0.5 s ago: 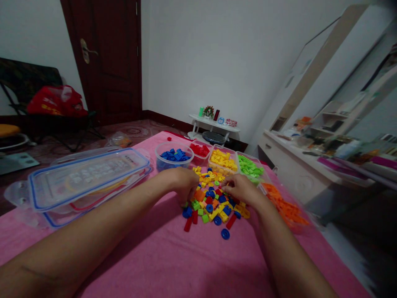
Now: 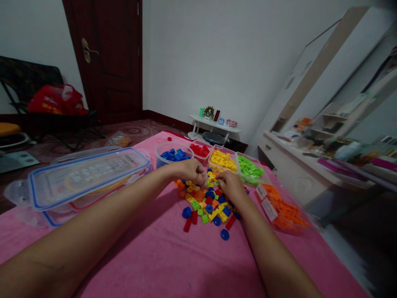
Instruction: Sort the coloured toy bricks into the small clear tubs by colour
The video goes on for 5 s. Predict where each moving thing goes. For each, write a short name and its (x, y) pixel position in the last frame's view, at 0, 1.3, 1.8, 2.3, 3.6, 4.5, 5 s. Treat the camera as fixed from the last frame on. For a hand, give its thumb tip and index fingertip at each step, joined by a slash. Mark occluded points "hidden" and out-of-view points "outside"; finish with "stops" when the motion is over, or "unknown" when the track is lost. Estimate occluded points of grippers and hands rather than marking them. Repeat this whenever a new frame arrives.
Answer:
bunch of green bricks: hidden (207, 168) (229, 174) hidden hidden hidden hidden
left hand: (204, 187)/(205, 185) (208, 155)/(216, 159) (217, 171)/(223, 168) (218, 187)/(221, 184) (197, 208)/(201, 207) (218, 177)/(213, 174) (213, 188)/(217, 188)
right hand: (220, 180)/(216, 179) (224, 164)/(216, 165) (241, 162)/(231, 166) unknown

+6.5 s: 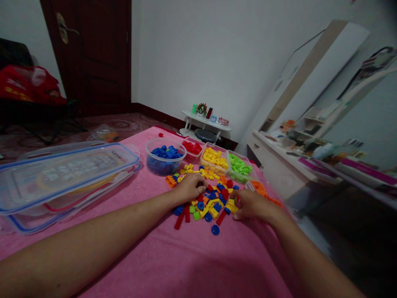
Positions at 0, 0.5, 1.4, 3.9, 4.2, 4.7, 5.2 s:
left hand: (202, 189)/(207, 190) (201, 175)/(205, 173) (195, 187)/(198, 187) (197, 184)/(200, 184) (197, 183)/(196, 185) (196, 178)/(195, 178) (196, 186)/(197, 184)
right hand: (237, 216)/(231, 201) (204, 186)/(202, 174) (207, 182)/(202, 178) (214, 183)/(205, 174) (212, 185)/(207, 180) (208, 177)/(199, 173) (214, 180)/(205, 175)

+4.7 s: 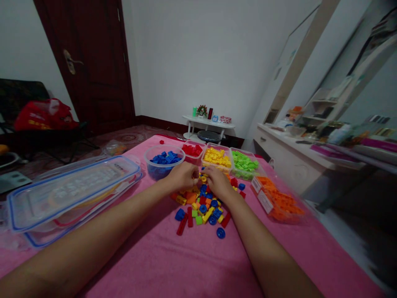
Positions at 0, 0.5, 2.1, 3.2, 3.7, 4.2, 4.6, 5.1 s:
orange brick: hidden hidden hidden hidden hidden (211, 168) (274, 164) hidden
left hand: (196, 180)/(196, 180) (197, 188)/(198, 186) unknown
right hand: (209, 178)/(200, 174) (215, 180)/(206, 176) (239, 157)/(237, 157) (219, 176)/(219, 178) (216, 166)/(216, 171) (211, 171)/(212, 168) (268, 167)/(269, 164) (245, 181)/(241, 176)

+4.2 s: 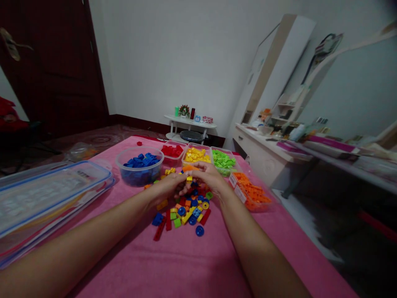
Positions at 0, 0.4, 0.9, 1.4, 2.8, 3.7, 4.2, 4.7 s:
orange brick: (189, 168) (246, 160) hidden hidden hidden hidden hidden hidden
left hand: (191, 172)/(188, 189) (192, 183)/(183, 193) (156, 183)/(165, 183) (175, 185)/(181, 183) (185, 176)/(186, 178) (184, 164)/(187, 164) unknown
right hand: (188, 171)/(189, 168) (241, 164)/(242, 161) (222, 178)/(219, 174) (205, 188)/(202, 184) (197, 189)/(195, 187) (204, 164)/(197, 160) (217, 160)/(212, 157) unknown

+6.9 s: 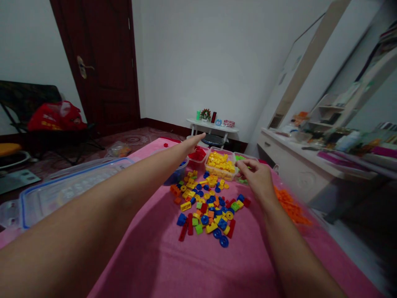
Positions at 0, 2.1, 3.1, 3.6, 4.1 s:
right hand: (237, 161)/(236, 164) (222, 164)/(221, 166) (219, 176)/(217, 176) (209, 191)/(203, 183) (202, 193)/(198, 187)

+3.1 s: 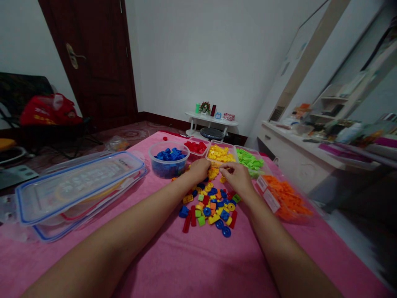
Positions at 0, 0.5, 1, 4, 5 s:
bunch of blue bricks: hidden hidden (210, 155) (202, 153) hidden
left hand: (209, 170)/(210, 168) (207, 173)/(208, 171) (208, 154)/(209, 153) (204, 142)/(207, 148) (191, 146)/(190, 146)
right hand: (221, 169)/(219, 169) (211, 184)/(204, 176) (204, 186)/(199, 180) (221, 161)/(219, 159) (207, 186)/(202, 188)

